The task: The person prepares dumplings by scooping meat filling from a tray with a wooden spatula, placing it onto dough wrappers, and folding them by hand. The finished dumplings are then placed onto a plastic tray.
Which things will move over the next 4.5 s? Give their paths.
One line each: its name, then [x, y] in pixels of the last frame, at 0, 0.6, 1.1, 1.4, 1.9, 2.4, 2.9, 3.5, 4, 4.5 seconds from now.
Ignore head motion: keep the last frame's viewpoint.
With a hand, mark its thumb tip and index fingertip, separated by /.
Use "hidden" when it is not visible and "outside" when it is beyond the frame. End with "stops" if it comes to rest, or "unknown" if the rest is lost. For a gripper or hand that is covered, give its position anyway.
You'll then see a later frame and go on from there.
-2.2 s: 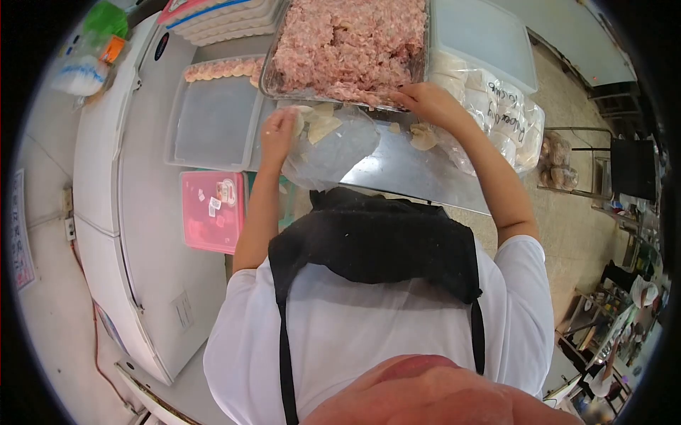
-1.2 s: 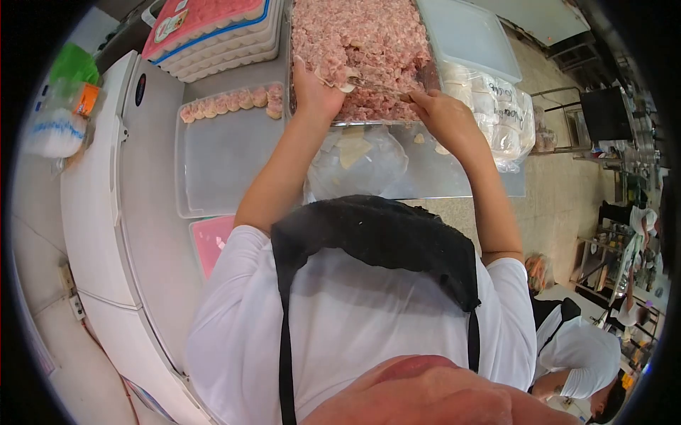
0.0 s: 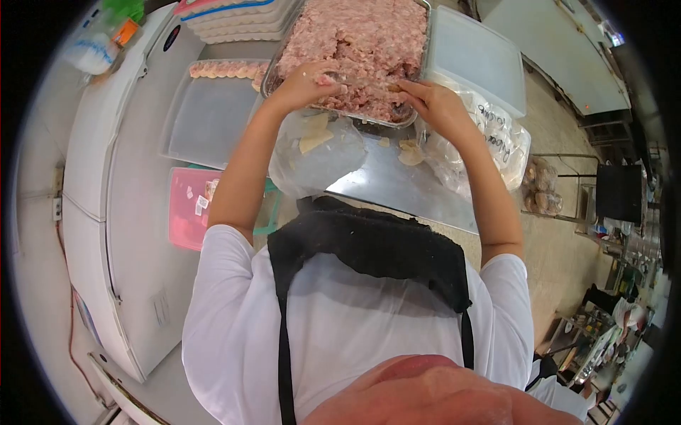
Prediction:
wooden-handled spatula: [367, 82] [327, 85] [243, 61] [272, 85] [373, 113] [392, 106] [379, 112] [380, 100] [414, 96] [395, 71]
round dumpling wrapper: [328, 79] [289, 74] [210, 81] [214, 81] [243, 84] [250, 79] stops
round dumpling wrapper: hidden hidden hidden hidden hidden [310, 132] [313, 128] [291, 84] [360, 67] [366, 54]
left hand: [344, 93]/[338, 73] [309, 92]/[305, 61] [226, 95]/[229, 75] [222, 95]/[220, 72] [248, 85]/[239, 65] [295, 126]/[296, 116] [309, 122]/[308, 117] [288, 77]/[302, 80] [364, 54]/[365, 58] [363, 38]/[376, 37]
right hand: [402, 100]/[400, 83] [364, 106]/[359, 95] [269, 77]/[276, 67] [286, 99]/[295, 85] [383, 147]/[385, 143] [400, 107]/[414, 112] [393, 112]/[401, 112] [389, 106]/[395, 114] [419, 107]/[408, 116] [400, 85]/[389, 98]

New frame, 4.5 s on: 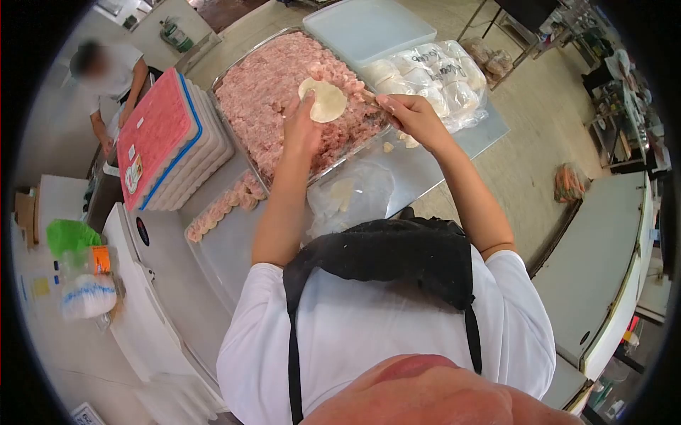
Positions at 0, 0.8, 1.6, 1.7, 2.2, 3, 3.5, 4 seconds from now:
wooden-handled spatula: [362, 92] [333, 108] [346, 100] [335, 113] [349, 115] [367, 101] [387, 98] [382, 100]
round dumpling wrapper: [322, 101] [306, 103] [302, 116] [295, 122] [316, 115] [223, 159] [239, 216] [237, 204]
left hand: [308, 91]/[312, 83] [265, 96]/[290, 86] [319, 121]/[299, 111] [318, 121]/[295, 112] [332, 124]/[322, 109] [236, 166]/[225, 154] [248, 218]/[222, 216] [264, 201]/[253, 192]
right hand: [379, 99]/[375, 114] [371, 115]/[364, 104] [380, 104]/[372, 93] [371, 120]/[361, 109] [385, 116]/[375, 111] [396, 109]/[390, 104] [410, 111]/[404, 110] [404, 90]/[415, 87]

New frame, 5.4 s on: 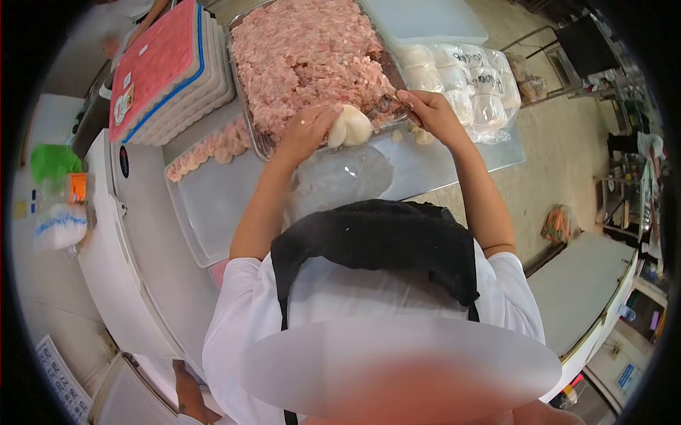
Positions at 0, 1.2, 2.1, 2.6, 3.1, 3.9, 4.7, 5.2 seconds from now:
wooden-handled spatula: [392, 98] [385, 86] [372, 62] [357, 69] [348, 80] [384, 79] [384, 87] [383, 114]
round dumpling wrapper: [354, 125] [351, 61] [327, 52] [326, 60] [315, 70] [208, 102] [214, 159] [213, 162]
round dumpling wrapper: [336, 134] [385, 146] stops
left hand: [334, 113]/[341, 109] [305, 41]/[347, 35] [341, 66]/[346, 19] [336, 75]/[333, 58] [325, 88]/[330, 69] [218, 117]/[213, 98] [222, 161]/[201, 138] [383, 163]/[387, 155]
right hand: [400, 94]/[394, 107] [402, 105]/[402, 97] [415, 92]/[409, 81] [392, 91]/[388, 83] [385, 101]/[380, 90] [416, 101]/[413, 93] [409, 109]/[406, 103] [405, 111]/[412, 113]

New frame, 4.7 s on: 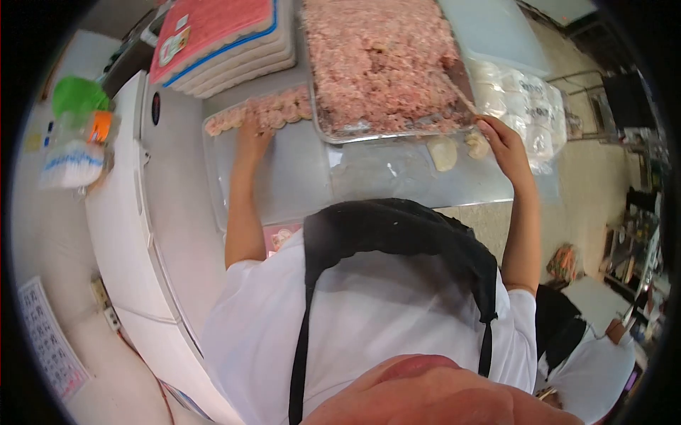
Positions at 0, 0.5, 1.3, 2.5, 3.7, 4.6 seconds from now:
wooden-handled spatula: [462, 97] [453, 121] [462, 97] [425, 123] [426, 85] [409, 82]
round dumpling wrapper: [443, 152] [445, 153] [425, 159] [339, 111] [388, 81] [376, 79]
left hand: [271, 127]/[254, 98] [439, 168]/[444, 161] [416, 157]/[415, 152] [323, 100]/[326, 91] [355, 40]/[378, 29] [400, 93]/[381, 69]
right hand: [482, 125]/[478, 118] [476, 125]/[480, 129] [490, 100]/[500, 100] [442, 123]/[449, 122] [472, 111]/[463, 94] [449, 110]/[442, 96]

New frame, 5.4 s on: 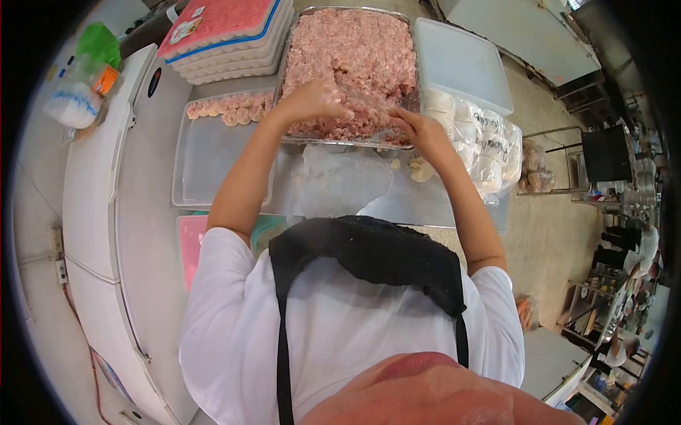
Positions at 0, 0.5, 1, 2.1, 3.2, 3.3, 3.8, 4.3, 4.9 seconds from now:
wooden-handled spatula: [370, 102] [355, 107] [381, 100] [423, 132] stops
round dumpling wrapper: [332, 96] [272, 102] [219, 124] stops
small clear plastic bag: [340, 181] [340, 181] [340, 181] [382, 183] [411, 172] [401, 178] [324, 269] [393, 263] [420, 300]
left hand: [342, 121]/[336, 103] [280, 115]/[275, 95] [221, 130]/[205, 115] [385, 206]/[394, 165] [422, 192]/[422, 161] [404, 180]/[413, 166] [309, 287]/[329, 278] [300, 300]/[330, 289] [243, 278]/[256, 272]
right hand: [399, 122]/[394, 112] [382, 121]/[380, 112] [399, 124]/[398, 120] [415, 178]/[415, 172] [442, 159]/[433, 158] [427, 171]/[423, 172] [312, 321]/[305, 314] [385, 276]/[384, 268] [417, 296]/[414, 298]

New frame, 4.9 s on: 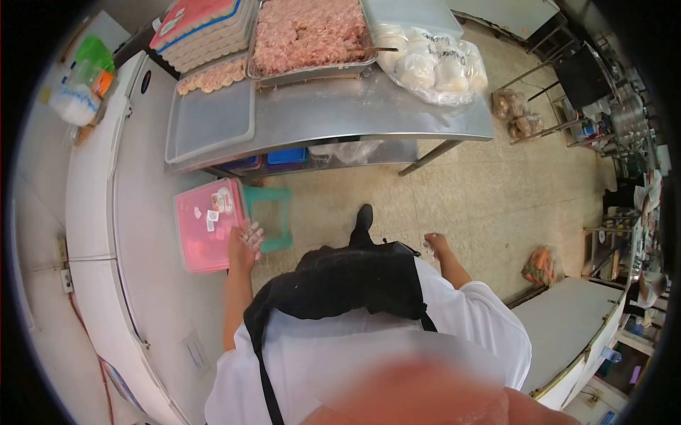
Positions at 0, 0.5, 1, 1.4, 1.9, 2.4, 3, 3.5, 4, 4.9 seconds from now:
small clear plastic bag: [431, 244] [463, 67] [363, 90] [363, 90] [363, 90] [363, 90] [363, 90] [363, 90] [363, 90] hidden
left hand: [233, 223]/[248, 220] [277, 155]/[282, 153] [378, 114]/[379, 96] [423, 103]/[434, 88] [425, 104]/[423, 105] [403, 112]/[414, 102] [419, 95]/[427, 89] [409, 90]/[416, 85] [420, 82]/[429, 74] [418, 71]/[420, 44]
right hand: [425, 235]/[423, 238] [450, 70]/[455, 60] [420, 76]/[427, 60] [425, 101]/[431, 95] [435, 99]/[435, 98] [421, 94]/[432, 99] [450, 81]/[458, 69] [466, 81]/[463, 76] [437, 82]/[438, 71] [447, 71]/[459, 49]

